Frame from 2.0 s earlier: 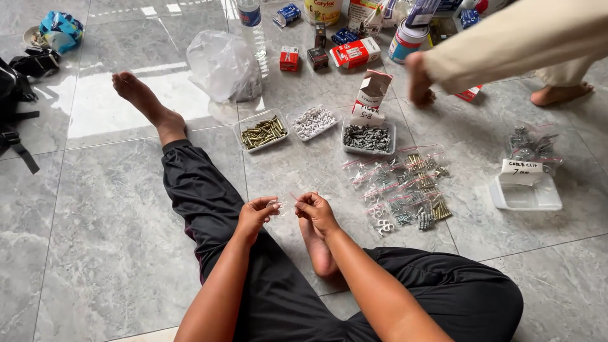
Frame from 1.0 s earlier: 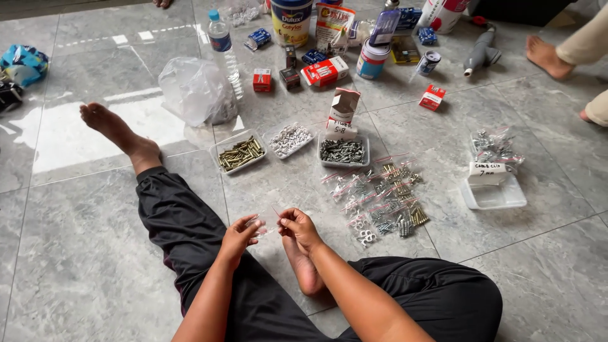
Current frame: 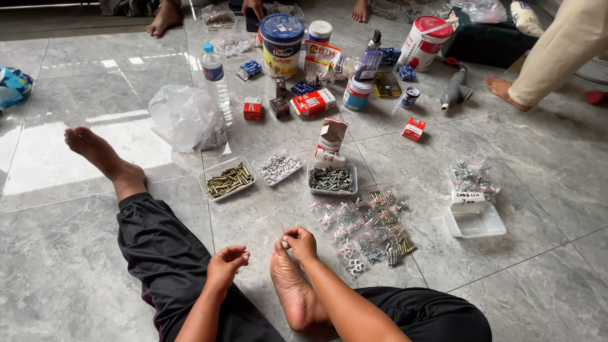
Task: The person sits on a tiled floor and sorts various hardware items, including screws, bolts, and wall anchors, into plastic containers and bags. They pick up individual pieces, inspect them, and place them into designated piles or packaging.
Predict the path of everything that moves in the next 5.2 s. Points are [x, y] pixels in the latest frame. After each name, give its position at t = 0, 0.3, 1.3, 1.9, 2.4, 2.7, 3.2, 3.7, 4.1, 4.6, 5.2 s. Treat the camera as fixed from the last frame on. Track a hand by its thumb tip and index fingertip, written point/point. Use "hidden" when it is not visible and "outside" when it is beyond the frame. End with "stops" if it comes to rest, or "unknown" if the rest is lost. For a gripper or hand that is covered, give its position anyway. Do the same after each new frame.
small clear zip bag: [268, 241] [282, 235] stops
brass anchor bolt: hidden hidden hidden hidden hidden hidden [290, 286] [282, 267] [244, 244] [251, 239] [251, 242]
left hand: [249, 256]/[246, 250] [248, 256]/[245, 250] [249, 254]/[244, 247] [230, 187]/[235, 182] [228, 179]/[231, 180] [229, 172]/[228, 177] [288, 279]/[294, 295] [284, 263]/[287, 267] [239, 239]/[248, 248] [250, 237]/[256, 244] [252, 239]/[255, 246]
right hand: [284, 237]/[284, 234] [287, 234]/[289, 232] [297, 238]/[299, 235] [305, 270]/[310, 277] [303, 262]/[309, 268] [305, 263]/[310, 269] [290, 270]/[302, 290] [287, 259]/[290, 272] [246, 239]/[247, 246] [254, 234]/[253, 233] [255, 239]/[252, 237]

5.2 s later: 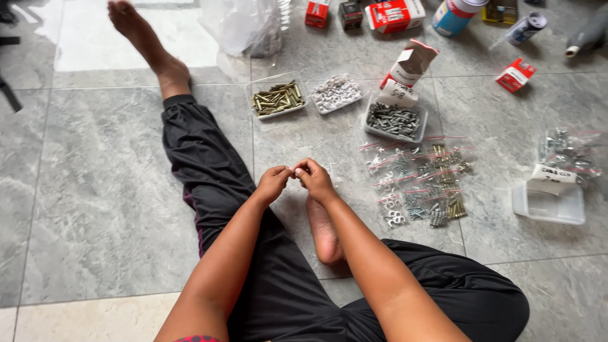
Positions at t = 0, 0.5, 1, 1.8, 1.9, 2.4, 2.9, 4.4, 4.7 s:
left hand: [294, 169]/[295, 176] [292, 168]/[296, 176] [292, 169]/[297, 176] [296, 170]/[297, 178] [296, 171]/[296, 178] [296, 173]/[296, 179] [295, 178]/[296, 180] [294, 166]/[301, 168] [293, 162]/[300, 164]
right hand: [296, 169]/[293, 167] [296, 166]/[295, 168] [295, 169]/[296, 163] [297, 171]/[296, 168] [298, 171]/[296, 167] [298, 176]/[298, 170] [298, 177]/[298, 171] [319, 138]/[317, 135] [323, 142]/[321, 138]

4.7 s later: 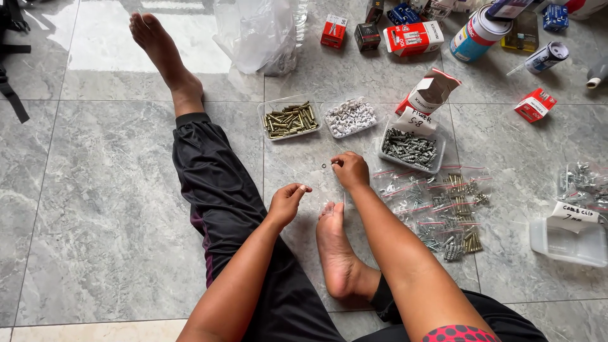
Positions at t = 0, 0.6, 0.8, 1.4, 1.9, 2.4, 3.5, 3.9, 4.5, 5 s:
brass anchor bolt: [305, 189] [301, 187] [296, 186] [296, 175] [297, 168] stops
brass anchor sleeve: hidden [307, 188] [318, 171] [312, 169] stops
brass anchor bolt: hidden hidden hidden hidden hidden hidden hidden [367, 228] [381, 246] [377, 245]
left hand: [304, 188]/[311, 189] [298, 185]/[305, 190] [292, 186]/[300, 188] [298, 169]/[299, 170] [298, 172]/[299, 167] [294, 175]/[296, 165] [300, 113]/[298, 113] [368, 221]/[363, 215] [383, 251]/[382, 245] [377, 243]/[378, 249]
right hand: [335, 165]/[332, 161] [313, 187]/[311, 181] [323, 173]/[323, 168] [316, 172]/[317, 167] [373, 208]/[372, 201] [381, 244]/[376, 237] [381, 239]/[379, 235] [379, 232]/[372, 246] [383, 236]/[392, 259] [382, 249]/[388, 255]

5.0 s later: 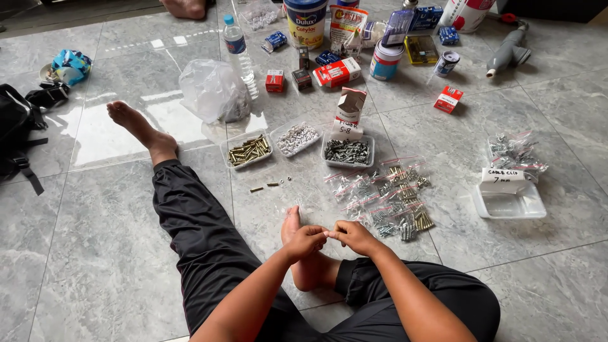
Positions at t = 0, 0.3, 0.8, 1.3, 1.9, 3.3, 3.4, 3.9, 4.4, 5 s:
brass anchor bolt: [327, 234] [326, 233] [321, 232] [322, 231] [320, 227] [317, 225] [311, 223] [255, 201] [260, 197] [262, 196]
left hand: [328, 232]/[330, 238] [329, 230]/[328, 238] [326, 230]/[322, 237] [325, 227]/[324, 236] [323, 225]/[321, 235] [320, 225]/[319, 231] [319, 226]/[317, 228] [257, 198]/[259, 202] [263, 194]/[264, 198] [261, 194]/[266, 197]
right hand: [329, 234]/[337, 240] [333, 222]/[352, 233] [374, 248]/[354, 244] [324, 205]/[337, 225] [322, 227]/[326, 234] [321, 228]/[318, 222] [316, 224]/[311, 220] [285, 192]/[283, 187] [289, 187]/[289, 182] [270, 191]/[270, 186]

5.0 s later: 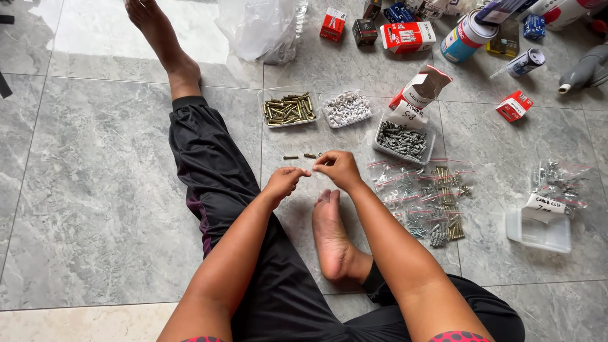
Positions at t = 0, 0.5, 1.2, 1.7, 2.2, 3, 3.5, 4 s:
brass anchor bolt: [305, 174] [301, 171] [296, 167] [295, 169] [294, 167] [290, 165] stops
left hand: [305, 172]/[309, 176] [296, 172]/[307, 168] [289, 164]/[299, 159] [292, 170]/[293, 172] [291, 165]/[290, 167] [288, 169]/[289, 163] [295, 179]/[297, 174] [263, 193]/[267, 189]
right hand: [314, 169]/[314, 163] [325, 162]/[324, 161] [304, 169]/[302, 162] [313, 167]/[312, 163] [314, 169]/[312, 164] [361, 220]/[358, 214] [346, 231]/[345, 231] [355, 237]/[352, 232]

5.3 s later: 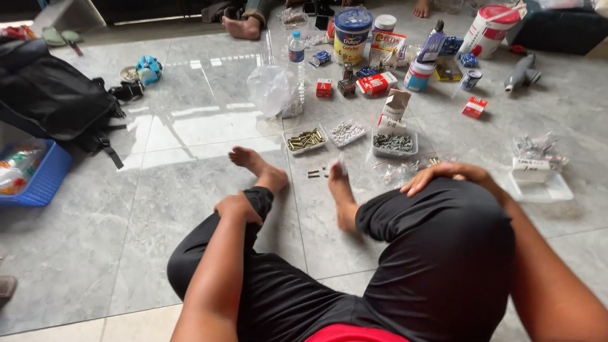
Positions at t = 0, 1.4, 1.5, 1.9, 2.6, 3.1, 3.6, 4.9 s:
left hand: [262, 225]/[239, 194] [341, 202]/[328, 198] [324, 181]/[315, 178] [290, 142]/[296, 142] [290, 133]/[293, 136] [345, 142]/[349, 150] [344, 153]/[347, 162] [344, 148]/[345, 155]
right hand: [451, 178]/[420, 189] [375, 167]/[372, 167] [368, 176]/[364, 177] [371, 183]/[366, 180] [371, 185]/[367, 180] [361, 150]/[361, 153] [350, 151]/[353, 160] [349, 151]/[347, 151]

